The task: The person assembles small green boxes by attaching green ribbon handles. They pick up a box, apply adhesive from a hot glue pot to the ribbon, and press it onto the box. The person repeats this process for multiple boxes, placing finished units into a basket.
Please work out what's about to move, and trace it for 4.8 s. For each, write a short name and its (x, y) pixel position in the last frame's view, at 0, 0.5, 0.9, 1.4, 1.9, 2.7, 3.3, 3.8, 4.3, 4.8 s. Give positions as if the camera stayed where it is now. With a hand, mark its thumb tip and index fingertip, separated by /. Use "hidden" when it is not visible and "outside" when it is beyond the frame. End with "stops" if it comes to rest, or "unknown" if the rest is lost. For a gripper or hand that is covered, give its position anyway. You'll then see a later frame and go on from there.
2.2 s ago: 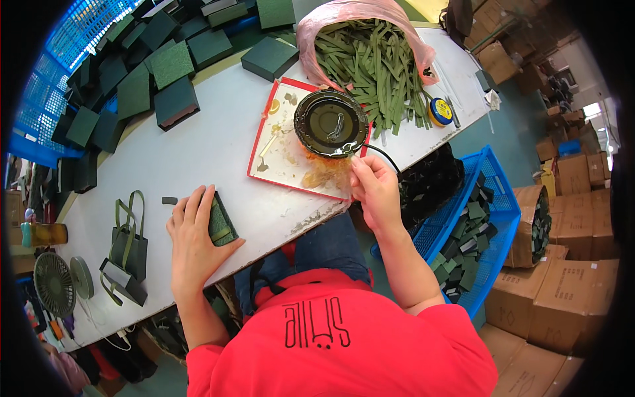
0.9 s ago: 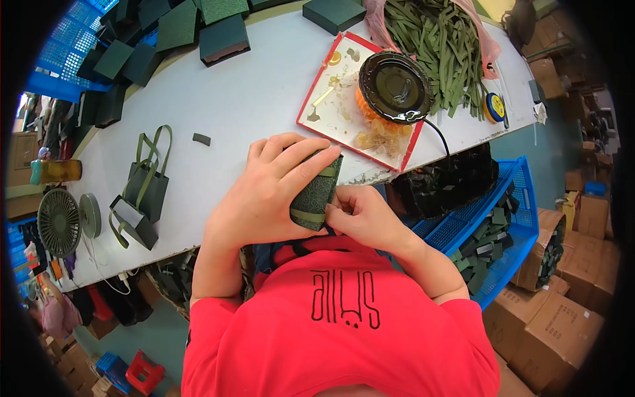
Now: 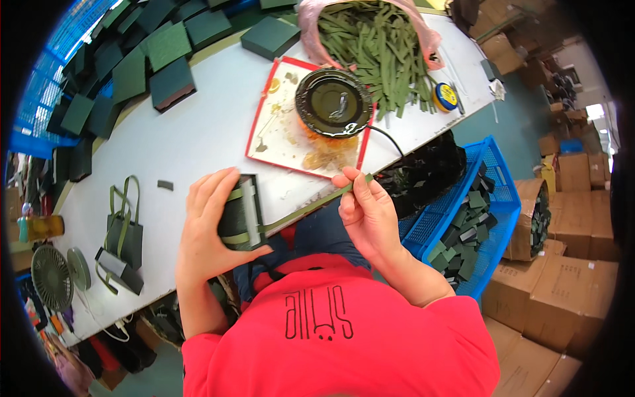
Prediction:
green box: (241, 212) (228, 215) (252, 214) (268, 216) (263, 216) (276, 229) (273, 230) (280, 231) (190, 199) (139, 183)
green ribbon strip: (310, 207) (304, 203) (311, 204) (317, 196) (314, 199) (314, 246) (319, 247) (306, 206) (233, 174) (156, 141)
left hand: (264, 244)/(236, 174) (247, 246)/(220, 179) (269, 249)/(251, 177) (282, 250)/(270, 179) (279, 249)/(265, 178) (289, 263)/(283, 182) (288, 262)/(283, 187) (290, 261)/(286, 185) (232, 233)/(162, 159) (159, 201)/(122, 175)
right hand: (361, 177)/(341, 170) (374, 157)/(358, 153) (367, 151)/(354, 152) (356, 138)/(352, 147) (360, 141)/(358, 150) (297, 208)/(308, 213) (301, 201)/(303, 215) (301, 204)/(305, 216) (352, 171)/(339, 172) (330, 193)/(325, 186)

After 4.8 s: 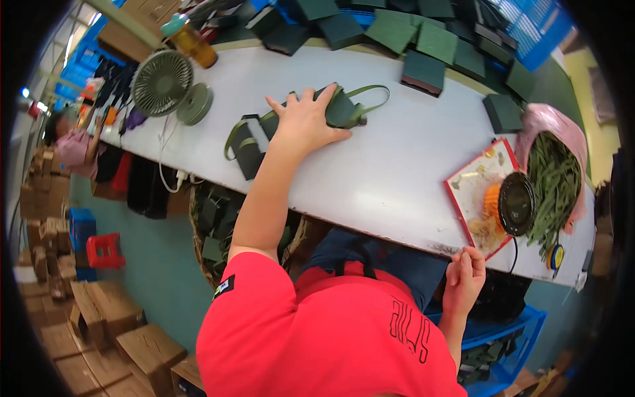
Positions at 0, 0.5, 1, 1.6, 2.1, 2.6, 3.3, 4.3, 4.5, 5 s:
green box: (337, 107) (205, 172) hidden hidden hidden hidden hidden hidden hidden hidden
green box with handles: (276, 121) (209, 176) hidden hidden hidden hidden hidden hidden hidden hidden
green box with handles: (249, 147) (204, 185) hidden hidden hidden hidden hidden hidden hidden hidden
green box: (437, 43) (437, 43) (437, 43) (437, 43) (437, 43) (437, 43) (437, 43) (430, 45) (427, 66) (440, 82)
green box: (391, 32) (391, 32) (391, 32) (391, 32) (391, 32) (391, 32) (391, 32) (369, 28) (365, 37) (410, 92)
left hand: (342, 136)/(327, 86) (225, 185)/(186, 163) (255, 237)/(225, 222) (276, 187)/(250, 169) (277, 200)/(256, 176) (262, 227)/(239, 209) (484, 105)/(500, 99) (444, 27)/(413, 7) (435, 45)/(419, 20) (384, 38)/(377, 28)
right hand: (464, 254)/(465, 247) (451, 247)/(449, 241) (438, 247)/(435, 241) (408, 252)/(404, 246) (406, 254)/(404, 248) (400, 259)/(397, 253) (410, 271)/(407, 264) (433, 266)/(429, 266) stops

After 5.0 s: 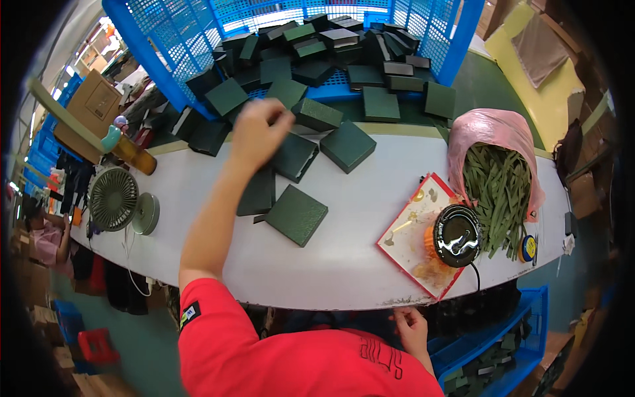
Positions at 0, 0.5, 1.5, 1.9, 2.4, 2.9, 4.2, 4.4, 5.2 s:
green box: (296, 214) (296, 214) (296, 214) (296, 214) (334, 253) (345, 284) (347, 271) stops
green box: hidden (234, 108) (268, 145) stops
green box: hidden hidden (238, 180) (282, 184) stops
green box: (188, 123) (188, 123) (210, 131) (259, 227) (244, 194) stops
left hand: (287, 121)/(278, 112) (250, 122)/(223, 100) (211, 144)/(199, 138) (252, 249)/(243, 229) (340, 281)/(351, 245) (343, 308)/(358, 271) (428, 327)/(437, 320) (432, 330)/(440, 323) (413, 338)/(411, 332)

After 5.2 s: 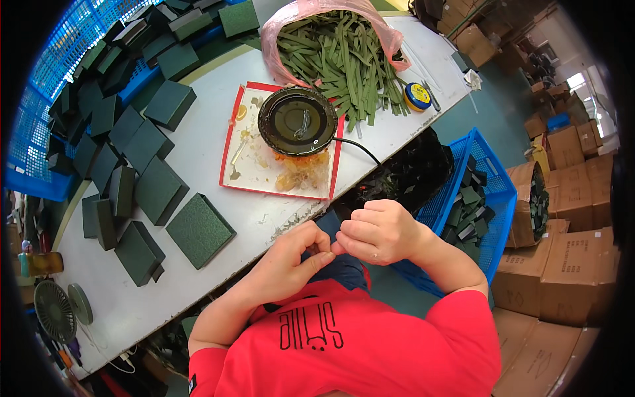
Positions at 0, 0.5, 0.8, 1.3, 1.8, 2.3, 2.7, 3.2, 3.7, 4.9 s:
green box: (200, 230) (200, 230) (199, 227) (206, 223) (200, 244) (210, 231) (210, 232) (210, 232) (210, 232) (229, 250)
green ribbon strip: hidden hidden hidden (388, 68) (388, 191) (346, 167) (338, 156) (331, 153) (329, 150) (267, 267)
left hand: (329, 257)/(321, 253) (301, 266)/(294, 264) (217, 245)/(207, 242) (222, 246)/(197, 214) (214, 268)/(190, 224) (232, 248)/(197, 216) (232, 248)/(197, 217) (234, 249)/(198, 217) (234, 248)/(199, 217) (258, 278)/(232, 208)
right hand: (342, 239)/(357, 236) (379, 64)/(383, 70) (365, 61)/(377, 73) (394, 74)/(396, 80) (402, 180)/(396, 184) (351, 177)/(350, 165) (341, 161)/(339, 161) (336, 156)/(335, 161) (328, 151)/(330, 158) (266, 266)/(278, 265)

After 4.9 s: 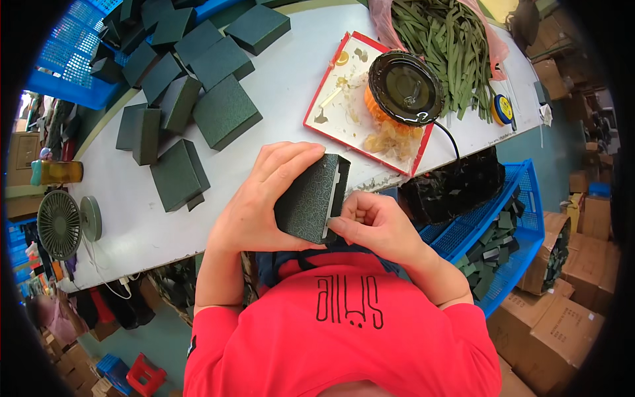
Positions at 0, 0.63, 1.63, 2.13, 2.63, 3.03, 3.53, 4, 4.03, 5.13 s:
green box: (312, 198) (309, 191) (282, 203) (316, 205) (316, 206) (319, 213) (323, 222) (326, 223) (325, 223) (333, 220)
green ribbon strip: (332, 226) (351, 208) (371, 196) (387, 195) (388, 193) (384, 225) (366, 249) (363, 245) (363, 244) (366, 197)
left hand: (317, 235)/(323, 152) (313, 219)/(313, 149) (292, 237)/(278, 165) (318, 239)/(318, 166) (319, 241)/(319, 167) (321, 242)/(327, 170) (325, 249)/(340, 177) (324, 248)/(343, 187) (324, 248)/(341, 186) (322, 248)/(344, 182)
right hand: (332, 225)/(343, 228) (361, 218)/(359, 191) (445, 168)/(432, 158) (428, 130)/(418, 137) (426, 126)/(419, 136) (399, 179)/(394, 184) (354, 204)/(361, 214) (351, 209)/(358, 218) (352, 206)/(358, 214) (361, 199)/(368, 181)

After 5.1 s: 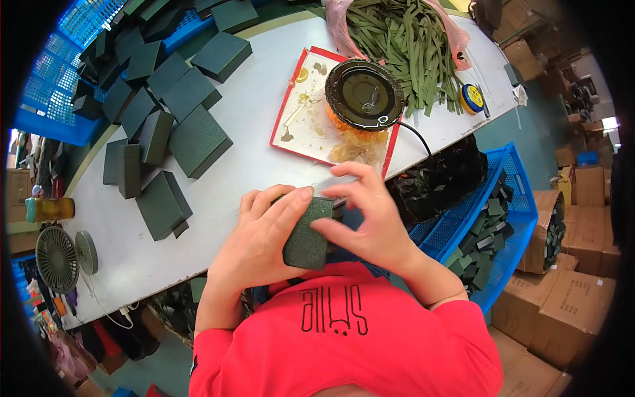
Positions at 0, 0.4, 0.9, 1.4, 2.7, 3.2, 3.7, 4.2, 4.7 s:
green box: (309, 232) (271, 219) (242, 208) (248, 200) (259, 204) (259, 204) (265, 206) (271, 208) (283, 219)
green ribbon strip: (338, 206) (336, 215) (239, 138) hidden (260, 210) (260, 210) (261, 218) (262, 228) (274, 236)
green ribbon strip: hidden hidden (428, 102) (427, 104) (382, 132) (384, 132) (384, 130) (356, 183) (307, 237)
left hand: (303, 260)/(313, 195) (281, 249)/(270, 184) (222, 208)/(211, 198) (253, 233)/(245, 225) (275, 232)/(270, 180) (275, 232)/(269, 180) unknown
right hand: (333, 209)/(337, 191) (467, 144)/(452, 166) (429, 107)/(430, 114) (427, 108)/(429, 114) (389, 140)/(384, 140) (386, 132)/(386, 139) (384, 131)/(390, 141) (360, 187)/(363, 190) (307, 241)/(315, 239)

